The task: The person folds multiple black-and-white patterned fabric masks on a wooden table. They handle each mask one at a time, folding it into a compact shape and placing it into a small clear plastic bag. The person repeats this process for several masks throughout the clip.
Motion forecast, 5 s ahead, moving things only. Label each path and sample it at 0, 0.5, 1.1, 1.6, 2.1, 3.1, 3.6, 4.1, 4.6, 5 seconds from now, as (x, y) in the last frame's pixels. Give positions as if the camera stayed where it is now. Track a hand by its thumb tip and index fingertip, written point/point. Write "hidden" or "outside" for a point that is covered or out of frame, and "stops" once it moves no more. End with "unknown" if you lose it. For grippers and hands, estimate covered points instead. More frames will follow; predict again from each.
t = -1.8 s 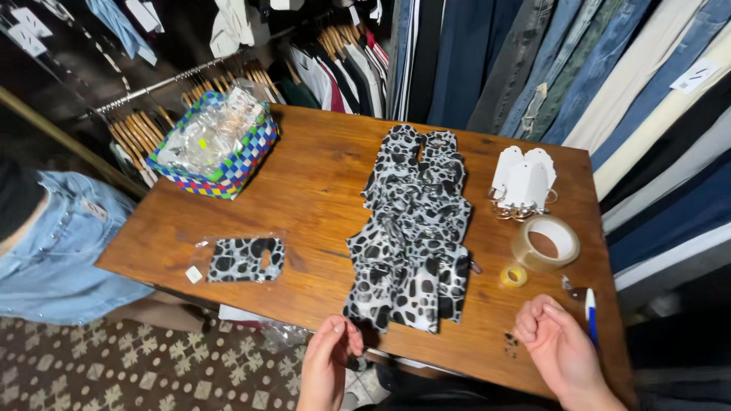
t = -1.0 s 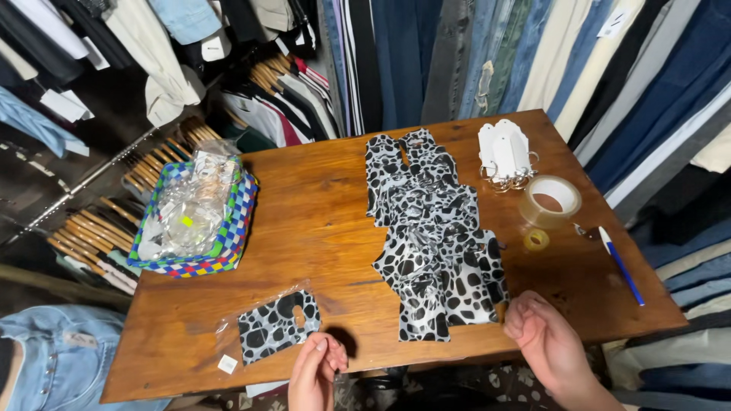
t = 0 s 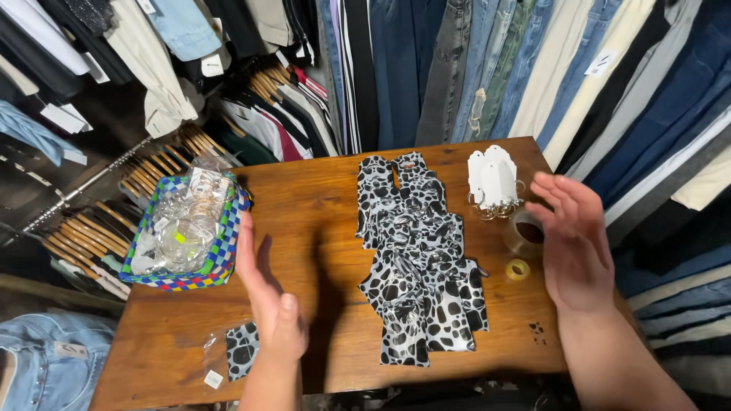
black-and-white patterned pouch: (404, 335) (404, 335) (404, 335) (403, 338) (398, 365) (384, 376) (388, 372) (386, 372) (358, 367) (308, 362)
white card with red cord bracelet: hidden hidden hidden hidden hidden hidden hidden (401, 340) (373, 267) (287, 229)
left hand: (287, 299)/(244, 229) outside/(380, 301) (342, 351)/(343, 320) (395, 354)/(381, 354) (380, 377)/(372, 384) (360, 383)/(355, 390) (367, 379)/(362, 386) (367, 378)/(360, 384) (336, 387)/(333, 392) (284, 387)/(278, 390)
right hand: (565, 228)/(556, 182) outside/(426, 296) (487, 344)/(465, 319) (463, 353)/(451, 336) (431, 349)/(432, 346) (420, 362)/(423, 360) (422, 353)/(414, 351) (419, 344)/(417, 344) (399, 257)/(400, 258) (300, 217)/(303, 218)

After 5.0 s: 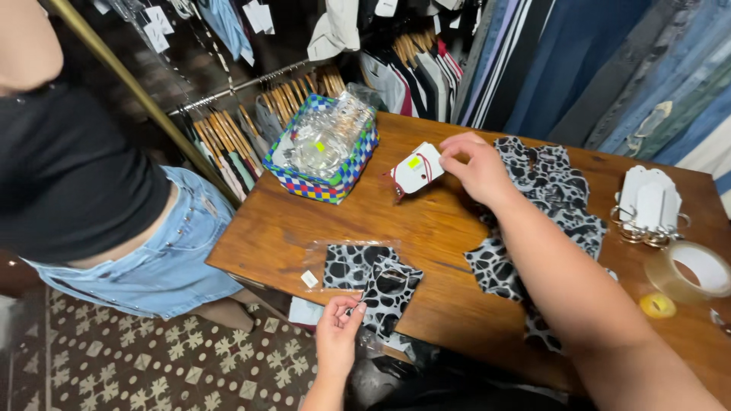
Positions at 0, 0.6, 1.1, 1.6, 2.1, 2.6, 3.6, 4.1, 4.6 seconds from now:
black-and-white patterned pouch: (388, 297) (359, 259) (384, 264) (403, 241) (418, 230) (378, 216) (373, 260) (373, 260) (365, 257)
white card with red cord bracelet: (417, 169) (385, 192) stops
coiled black cord necklace: hidden hidden hidden hidden hidden hidden (391, 218) (374, 190) (370, 198)
left hand: (362, 307)/(356, 308) (335, 268)/(320, 251) (356, 284)/(353, 272) (388, 241)/(381, 247) (422, 222)/(420, 222) (339, 211)/(344, 222) (401, 235)/(388, 197) (369, 193)/(370, 180) (360, 266)/(363, 244)
right hand: (440, 160)/(442, 162) (381, 212)/(379, 205) (404, 235)/(404, 236) (421, 228)/(397, 235) (439, 235)/(412, 244) (428, 241)/(419, 234) (416, 212)/(406, 206) (416, 202)/(415, 189) (388, 251)/(390, 255)

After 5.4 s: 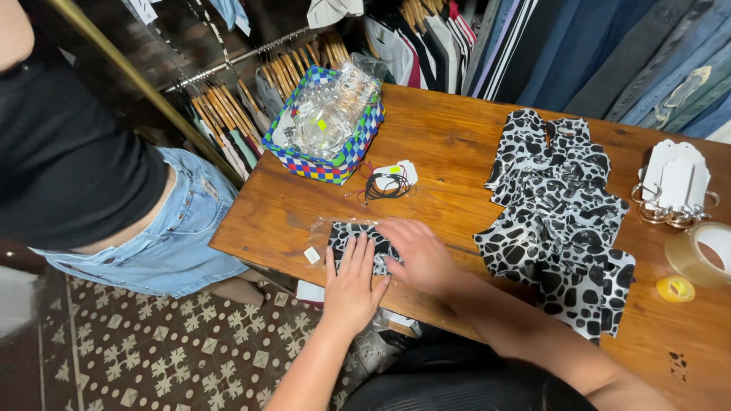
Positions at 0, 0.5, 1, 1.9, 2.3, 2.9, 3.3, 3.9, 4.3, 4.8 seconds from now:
black-and-white patterned pouch: (573, 296) (573, 296) (573, 296) (602, 304) (594, 298) (573, 299) (576, 311) (556, 309) (550, 307) (553, 291)
white card of earrings: hidden hidden hidden hidden hidden hidden hidden hidden (506, 297) (500, 275)
left hand: (389, 277)/(372, 243) (381, 287)/(355, 244) (403, 279)/(379, 244) (539, 296)/(549, 276) (544, 311)/(544, 308) (535, 300)/(549, 281) (553, 313)/(555, 305) (529, 315)/(532, 300) (515, 307)/(516, 292) (477, 276)/(476, 262)
right hand: (387, 259)/(376, 231) (373, 292)/(381, 244) (421, 309)/(424, 259) (606, 332)/(616, 322) (610, 313)/(617, 311) (584, 311)/(593, 311) (586, 313)/(594, 315) (581, 311)/(584, 308) (569, 320)/(574, 294) (581, 311)/(588, 316)

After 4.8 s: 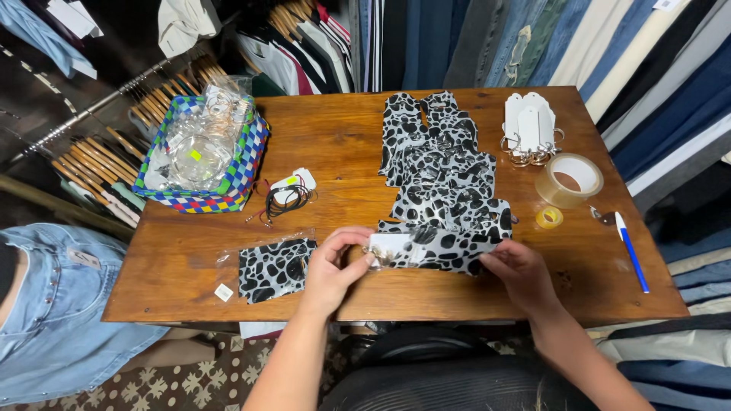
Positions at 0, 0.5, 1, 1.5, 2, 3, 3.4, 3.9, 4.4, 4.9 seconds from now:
black-and-white patterned pouch: (450, 249) (483, 233) (444, 219) (391, 250) (386, 263) (386, 268) (383, 271) (374, 281) (276, 264) (278, 263)
black-and-white patterned pouch: (396, 227) (396, 227) (396, 227) (396, 227) (396, 227) (396, 227) (396, 227) (396, 227) (396, 227) (406, 242)
white card of earrings: (389, 250) (299, 173) stops
left hand: (375, 257)/(370, 245) (285, 179)/(276, 180) (312, 218)/(304, 208) (349, 261)/(345, 255) (353, 259)/(342, 253) (351, 265)/(346, 265) (332, 252)/(324, 241) (366, 269)/(361, 268) (250, 289)/(245, 293) (377, 270)/(373, 234)
right hand: (482, 258)/(489, 260) (509, 255)/(512, 252) (468, 246)/(469, 244) (428, 262)/(431, 260) (430, 267)/(435, 263) (431, 268)/(435, 266) (434, 268)/(435, 265) (412, 271)/(407, 264) (435, 255)/(432, 246) (441, 242)/(442, 230)

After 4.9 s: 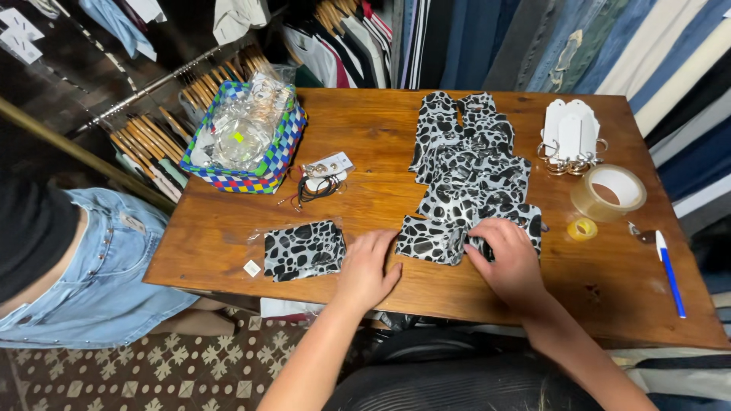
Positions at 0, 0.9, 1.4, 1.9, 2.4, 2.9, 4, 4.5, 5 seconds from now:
black-and-white patterned pouch: (432, 241) (433, 242) (425, 241) (423, 248) (421, 256) (429, 271) (426, 272) (429, 275) (400, 265)
clear jewelry packet with yellow sticker: hidden hidden hidden hidden (447, 239) (472, 201) (321, 163) (321, 149) (321, 149)
left hand: (399, 267)/(398, 231) (401, 248)/(411, 237) (396, 253)/(404, 243) (396, 255)/(403, 245) (397, 266)/(403, 252) (402, 255)/(395, 237) (307, 174)/(306, 173) (409, 279)/(396, 263) (371, 251)/(370, 242)
right hand: (467, 246)/(469, 234) (450, 251)/(449, 250) (451, 245)/(447, 243) (445, 251)/(441, 246) (461, 232)/(458, 233) (518, 200)/(520, 197) (459, 277)/(456, 273) (458, 260)/(458, 241) (435, 263)/(436, 253)

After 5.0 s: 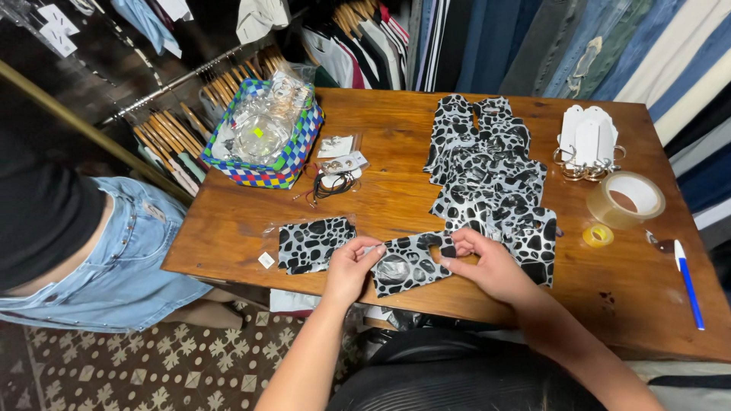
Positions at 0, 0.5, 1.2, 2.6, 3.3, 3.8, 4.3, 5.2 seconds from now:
black-and-white patterned pouch: (412, 263) (334, 246) (323, 248) stops
black-and-white patterned pouch: (530, 243) (530, 243) (530, 243) (515, 265) (504, 262) (498, 243) (520, 243) (464, 233)
white card with black cord bracelet: hidden hidden hidden hidden hidden (411, 223) (329, 147) (340, 154)
left hand: (384, 249)/(383, 240) (300, 232)/(301, 222) (347, 244)/(336, 221) (491, 269)/(486, 265) (466, 264)/(470, 260) (382, 225)/(385, 215) (309, 158)/(305, 152) (443, 267)/(441, 257)
right hand: (447, 263)/(448, 253) (414, 267)/(411, 256) (444, 269)/(442, 257) (519, 276)/(513, 264) (505, 277)/(505, 260) (529, 276)/(535, 258) (540, 274)/(547, 259) (464, 278)/(465, 268)

